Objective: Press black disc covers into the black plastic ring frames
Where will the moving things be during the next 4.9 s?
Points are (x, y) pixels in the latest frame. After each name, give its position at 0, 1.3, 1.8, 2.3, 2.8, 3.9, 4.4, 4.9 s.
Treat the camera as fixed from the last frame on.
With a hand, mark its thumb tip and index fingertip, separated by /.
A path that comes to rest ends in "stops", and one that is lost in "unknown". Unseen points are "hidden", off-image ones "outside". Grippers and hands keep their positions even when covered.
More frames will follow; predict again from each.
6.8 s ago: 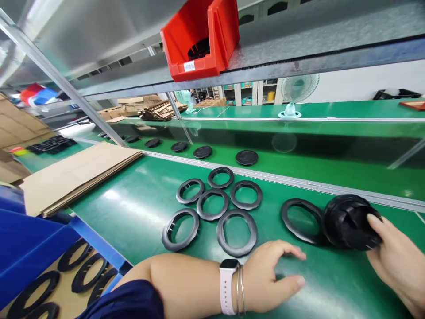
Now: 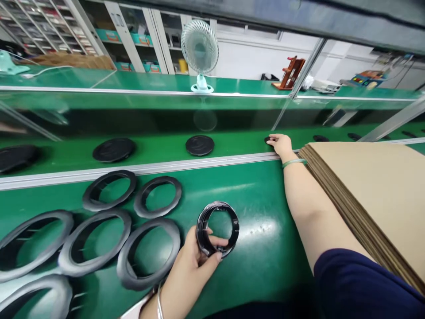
black plastic ring frame: (218, 229) (219, 227) (219, 228) (219, 229) (221, 234) (220, 247) (236, 191) (234, 162)
black disc cover: hidden (223, 229) (223, 231) (220, 230) (221, 235) (220, 248) (237, 190) (234, 162)
black plastic ring frame: (149, 253) (149, 253) (149, 253) (149, 253) (149, 253) (149, 253) (148, 253) (218, 235)
left hand: (221, 249)/(212, 234) (226, 252)/(211, 229) (225, 252)/(212, 231) (226, 254)/(211, 234) (228, 258)/(210, 229) (218, 247)/(214, 232) (195, 265)/(188, 244) (205, 228)/(208, 228)

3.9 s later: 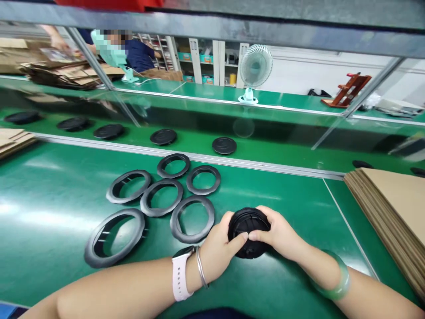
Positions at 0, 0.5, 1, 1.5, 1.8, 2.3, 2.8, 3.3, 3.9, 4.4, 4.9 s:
black plastic ring frame: (250, 233) (270, 192) (273, 165) (265, 150) stops
black disc cover: (250, 234) (271, 192) (273, 165) (265, 150) stops
black plastic ring frame: (193, 219) (191, 218) (248, 223) (246, 221) (254, 229) (254, 243) (255, 247) (257, 250) (262, 249) stops
left hand: (247, 233)/(244, 221) (223, 242)/(221, 224) (239, 213)/(241, 215) (236, 208)/(242, 212) (245, 225)/(252, 227) (246, 257)/(253, 246) (245, 272)/(252, 257) (251, 287)/(253, 261) (250, 276)/(254, 264) (258, 284)/(251, 265) (257, 280)/(244, 263)
right hand: (248, 234)/(250, 218) (280, 186)/(273, 182) (284, 165)/(281, 159) (265, 166)/(262, 164) (266, 165)/(262, 167) (266, 169)/(263, 170) stops

